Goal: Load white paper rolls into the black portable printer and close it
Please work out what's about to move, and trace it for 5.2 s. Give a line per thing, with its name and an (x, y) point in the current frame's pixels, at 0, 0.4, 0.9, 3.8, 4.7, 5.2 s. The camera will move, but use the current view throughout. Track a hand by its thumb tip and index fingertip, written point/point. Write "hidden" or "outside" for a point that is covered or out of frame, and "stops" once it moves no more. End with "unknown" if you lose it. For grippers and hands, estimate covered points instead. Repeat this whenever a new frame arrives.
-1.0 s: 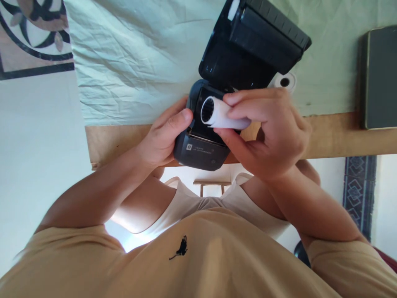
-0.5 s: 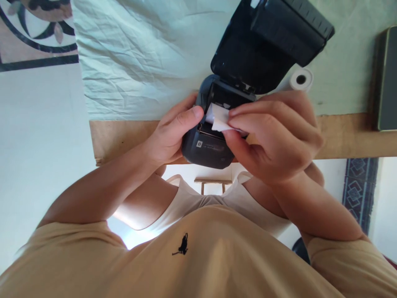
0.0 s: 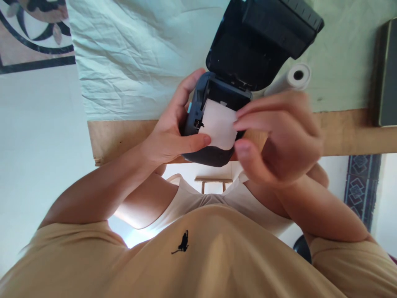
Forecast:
black portable printer: (215, 118) (216, 119) (218, 117) (211, 115) (213, 113) (219, 111)
white paper roll with wide core: (218, 123) (219, 124) (216, 143) (206, 147) (208, 143) (210, 139)
left hand: (223, 110)/(212, 52) (201, 152)/(205, 74) (235, 122)/(221, 57) (192, 108)/(206, 94) (177, 86)/(213, 94) (186, 86)/(216, 94)
right hand: (235, 142)/(233, 131) (269, 114)/(266, 96) (250, 134)/(252, 146) unknown

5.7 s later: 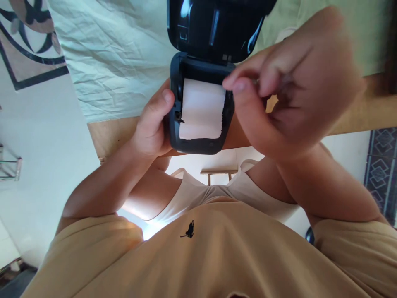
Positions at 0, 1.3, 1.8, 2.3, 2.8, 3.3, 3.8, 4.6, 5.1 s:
black portable printer: (202, 103) (205, 109) (204, 110) (203, 108) (201, 110) (204, 107) (199, 114) (201, 111) (203, 111)
white paper roll with wide core: (202, 106) hidden (342, 36) (317, 36) stops
white paper roll with narrow core: (285, 36) (285, 36) (285, 36) (285, 36) (248, 80) (225, 88) (191, 99) (176, 117) (181, 122)
left hand: (163, 75)/(200, 74) (171, 63)/(204, 71) (150, 74)/(204, 83) (167, 86)/(205, 87) (169, 87)/(203, 85) (166, 58)/(208, 72) (176, 27)/(207, 49) (185, 93)/(192, 59) (201, 121)/(190, 37)

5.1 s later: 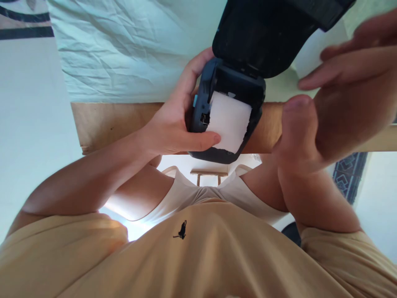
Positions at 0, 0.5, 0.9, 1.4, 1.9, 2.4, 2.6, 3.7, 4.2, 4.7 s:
black portable printer: (227, 111) (228, 109) (232, 111) (232, 113) (232, 103) (227, 101) (231, 103) (226, 115) (226, 116) (229, 104)
white paper roll with narrow core: (228, 121) (224, 139) (221, 147) (220, 149) (221, 144) (222, 134) (221, 133) (236, 121) (286, 107) (362, 84)
left hand: (230, 122)/(227, 29) (213, 136)/(218, 51) (205, 96)/(224, 78) (221, 116)/(232, 82) (201, 80)/(226, 44) (175, 64)/(214, 98) (184, 68)/(216, 100) (223, 93)/(234, 101) (227, 97)/(238, 97) (214, 79)/(231, 88)

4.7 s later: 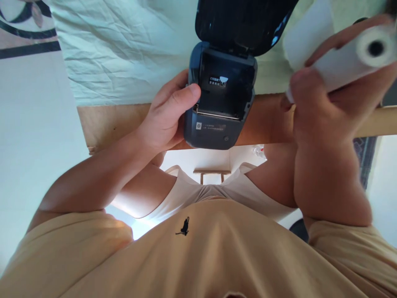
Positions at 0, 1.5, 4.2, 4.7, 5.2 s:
black portable printer: (219, 96) (222, 98) (212, 104) (199, 101) (199, 103)
white paper roll with narrow core: (344, 65) (272, 71) (262, 56) stops
left hand: (201, 72)/(220, 81) (185, 62)/(220, 82) (190, 91)/(205, 82) (180, 89)/(195, 82) (177, 100)/(196, 82)
right hand: (299, 73)/(294, 68) (252, 90)/(257, 67) unknown

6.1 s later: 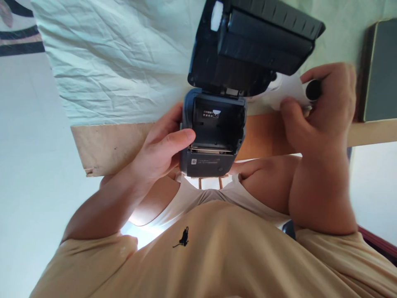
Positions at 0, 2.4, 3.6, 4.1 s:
white paper roll with wide core: (295, 91) hidden (219, 112) (222, 119)
left hand: (197, 130)/(211, 113) (192, 129)/(213, 106) (193, 143)/(199, 92) (202, 147)/(200, 91)

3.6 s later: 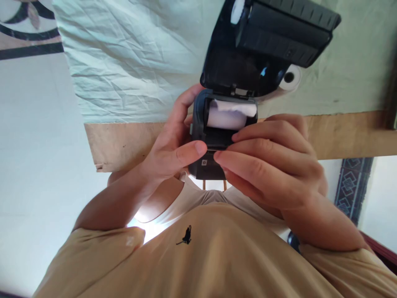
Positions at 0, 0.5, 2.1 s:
white paper roll with wide core: (228, 115) (231, 123) (225, 167)
left hand: (199, 147)/(208, 93) (209, 151)/(209, 92) (261, 111)/(225, 7)
right hand: (223, 160)/(219, 158) (244, 123)/(243, 117) (234, 142)/(246, 112)

